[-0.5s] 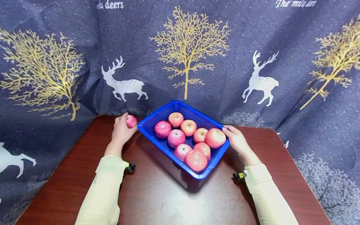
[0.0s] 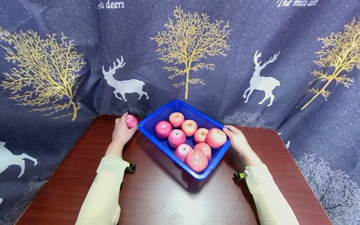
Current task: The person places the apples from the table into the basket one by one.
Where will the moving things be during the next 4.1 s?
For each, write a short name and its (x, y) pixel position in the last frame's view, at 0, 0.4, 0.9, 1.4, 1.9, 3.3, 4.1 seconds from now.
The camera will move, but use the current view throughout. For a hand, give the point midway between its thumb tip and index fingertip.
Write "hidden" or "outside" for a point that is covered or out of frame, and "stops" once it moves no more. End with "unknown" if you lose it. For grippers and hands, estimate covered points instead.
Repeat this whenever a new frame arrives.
pinkish-red apple: (131, 121) (130, 121) (125, 115) (124, 109) (133, 106) (168, 117) (181, 125)
left hand: (130, 119) (128, 118) (124, 111) (123, 105) (132, 102) (169, 114) (185, 124)

